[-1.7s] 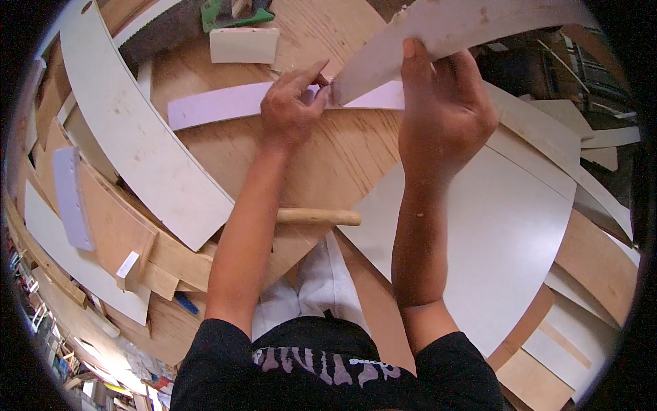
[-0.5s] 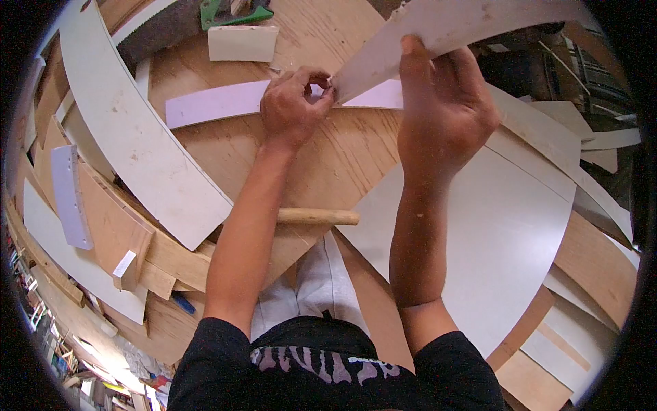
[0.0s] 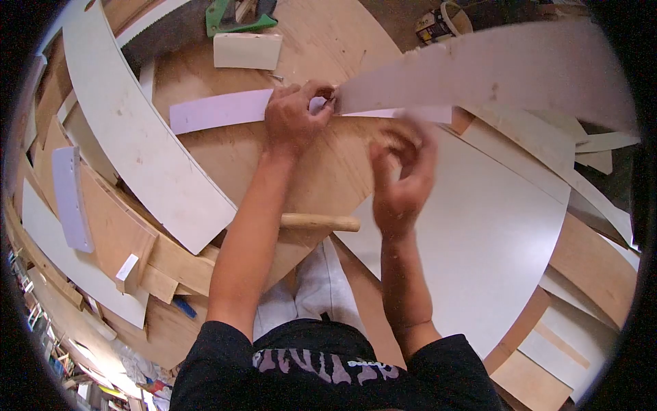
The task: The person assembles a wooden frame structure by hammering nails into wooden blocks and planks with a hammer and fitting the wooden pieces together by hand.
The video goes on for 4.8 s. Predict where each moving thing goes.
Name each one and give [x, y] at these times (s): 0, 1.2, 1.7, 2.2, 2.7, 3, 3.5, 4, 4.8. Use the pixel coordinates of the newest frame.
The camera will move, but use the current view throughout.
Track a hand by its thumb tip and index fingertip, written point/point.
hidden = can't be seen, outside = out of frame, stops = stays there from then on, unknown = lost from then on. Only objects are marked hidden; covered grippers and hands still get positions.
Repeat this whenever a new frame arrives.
white wooden frame with crosspieces: [472, 70] [481, 119] [479, 118] [483, 123] [486, 125] [487, 127] [490, 124] [527, 102] outside
claw hammer with wooden handle: [300, 221] [338, 197] [336, 145] [335, 141] [338, 137] [336, 135] [334, 137] [378, 229] [339, 150]
left hand: [329, 101]/[327, 89] [325, 103]/[327, 92] [325, 101]/[324, 97] [323, 103]/[327, 89] [323, 104]/[324, 97] [321, 107]/[324, 96] [322, 108]/[321, 99] [328, 99]/[323, 93] [321, 83]/[315, 84]
right hand: [372, 142]/[406, 115] [335, 215]/[344, 198] [330, 166]/[343, 154] [326, 167]/[340, 156] [330, 162]/[345, 154] [327, 160]/[342, 153] [329, 165]/[344, 156] [370, 251]/[375, 239] [401, 84]/[425, 54]

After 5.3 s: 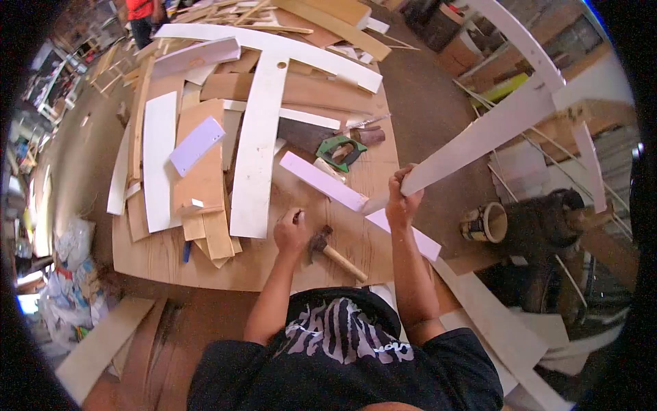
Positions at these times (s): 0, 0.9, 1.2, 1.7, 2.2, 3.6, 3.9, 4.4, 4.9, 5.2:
white wooden frame with crosspieces: [457, 152] [330, 94] [360, 119] [385, 113] [380, 84] [391, 102] [309, 121] [300, 132] [398, 131] [396, 130]
left hand: [303, 214]/[299, 211] [411, 190]/[388, 182] [407, 182]/[389, 177] [434, 156]/[419, 152] [423, 128]/[405, 125] [438, 145]/[414, 138] [407, 165]/[376, 149] [390, 188]/[378, 167] [376, 202]/[370, 175] [361, 198]/[351, 171]
right hand: [390, 176]/[399, 172] [420, 181]/[408, 148] [457, 111]/[444, 105] [403, 96]/[400, 93] [376, 81]/[369, 80] [451, 105]/[443, 101] [445, 125]/[438, 118] [427, 173]/[420, 165] [420, 127]/[418, 114] [408, 128]/[408, 117]

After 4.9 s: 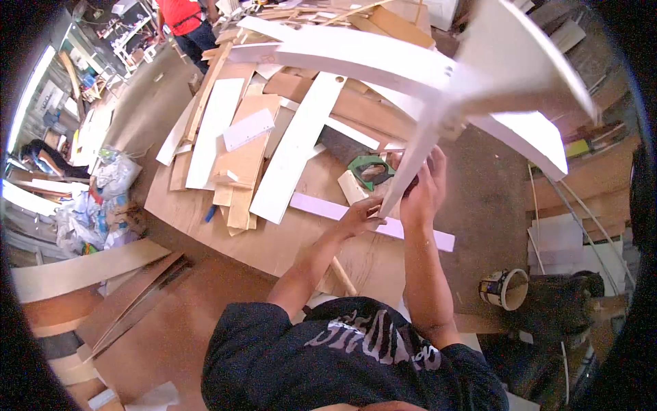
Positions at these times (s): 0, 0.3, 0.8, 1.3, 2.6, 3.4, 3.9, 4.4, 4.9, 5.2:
white wooden frame with crosspieces: [413, 159] [413, 158] [416, 160] [428, 183] [416, 193] [410, 186] [408, 208] [411, 212] [417, 208] [433, 209]
left hand: [383, 222]/[386, 197] [372, 216]/[371, 189] [370, 217]/[370, 192] [330, 209]/[336, 195] [352, 204]/[355, 196] [350, 214]/[354, 212] [354, 209]/[356, 206] stops
right hand: [421, 155]/[425, 143] [411, 155]/[415, 145] [412, 157]/[421, 147] [404, 217]/[416, 217] [361, 210]/[362, 207] [372, 188]/[374, 183] [368, 197]/[376, 190] [368, 197]/[377, 192] [368, 196]/[378, 190] [347, 258]/[364, 244]

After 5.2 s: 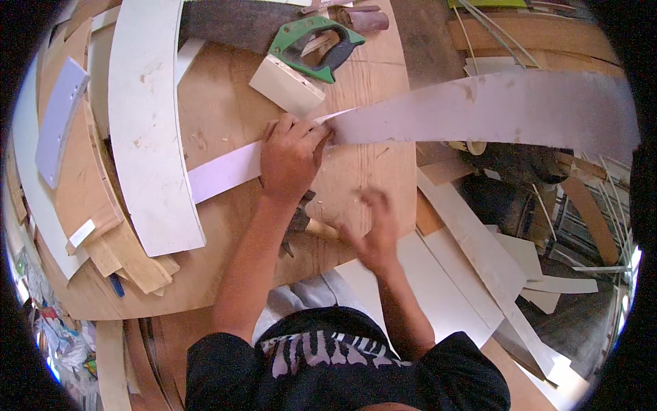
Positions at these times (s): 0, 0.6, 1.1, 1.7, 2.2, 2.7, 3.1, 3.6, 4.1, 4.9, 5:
white wooden frame with crosspieces: [477, 109] [476, 96] [480, 180] [488, 208] [489, 210] [485, 165] [486, 161] [484, 134] [484, 162] [494, 200] [491, 195]
claw hammer with wooden handle: [321, 229] [376, 238] [366, 195] [372, 174] [370, 168] [373, 156] [371, 154] [374, 154] [363, 184] [400, 192] [396, 189]
left hand: [322, 137]/[322, 131] [325, 137]/[324, 131] [319, 145]/[324, 128] [322, 143]/[325, 128] [325, 145]/[327, 133] [323, 143]/[326, 129] [324, 141]/[326, 127] [323, 142]/[327, 128] [324, 142]/[325, 126] [330, 161]/[329, 148] [330, 158]/[329, 146]
right hand: [343, 221]/[359, 187] [364, 250]/[365, 233] [350, 216]/[358, 197] [364, 194]/[366, 184] [361, 188]/[367, 180] [369, 174]/[374, 168] [365, 173]/[376, 164] [371, 174]/[375, 164] [350, 195]/[371, 167] [390, 206]/[390, 185] [388, 200]/[392, 184]

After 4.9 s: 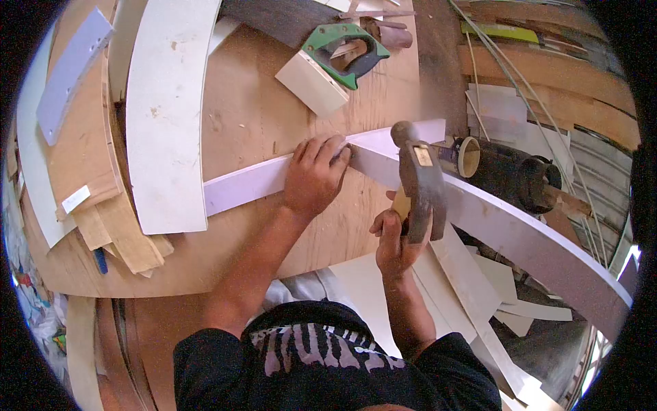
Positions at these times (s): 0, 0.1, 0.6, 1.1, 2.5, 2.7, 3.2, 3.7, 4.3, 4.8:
white wooden frame with crosspieces: [488, 219] [486, 214] [487, 239] [490, 233] [487, 233] [487, 232] [484, 231] [484, 233] [487, 233] [481, 228]
claw hammer with wooden handle: [409, 200] [404, 198] [402, 218] [390, 205] [383, 210] [378, 210] [375, 204] [383, 212] [368, 200] [403, 244]
left hand: [342, 163]/[343, 150] [342, 160]/[343, 149] [343, 160]/[343, 149] [344, 159]/[344, 150] [340, 168]/[338, 139] [337, 172]/[338, 137] [338, 172]/[338, 137] [327, 176]/[321, 135] stops
right hand: [397, 213]/[397, 193] [394, 207]/[398, 193] [394, 234]/[393, 227] [382, 222]/[379, 218] [369, 226]/[370, 217] [364, 228]/[369, 212] [359, 224]/[367, 209] [374, 229]/[375, 224] [359, 220]/[366, 207] [377, 226]/[375, 221]

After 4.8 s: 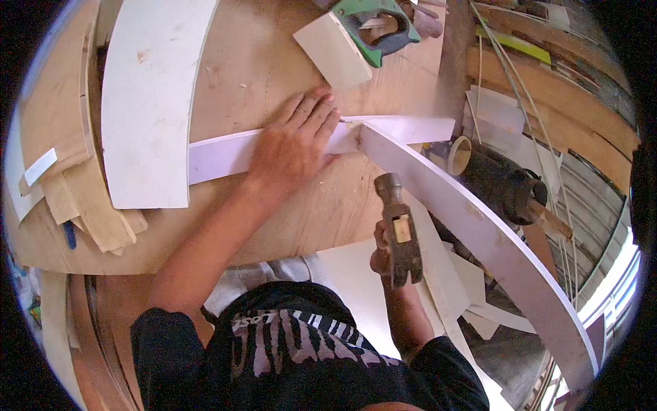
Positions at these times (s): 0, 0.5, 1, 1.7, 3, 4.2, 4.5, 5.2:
white wooden frame with crosspieces: [488, 238] [486, 243] [499, 258] [562, 293] [571, 293] hidden hidden [603, 321]
claw hammer with wooden handle: [397, 238] [380, 207] [342, 212] stops
left hand: [333, 155]/[333, 112] [331, 151]/[332, 107] [331, 153]/[330, 118] [373, 184]/[375, 148] unknown
right hand: [372, 215]/[369, 209] [361, 219]/[369, 203] [341, 228]/[355, 210] [579, 306]/[569, 274] [582, 138]/[555, 121] unknown

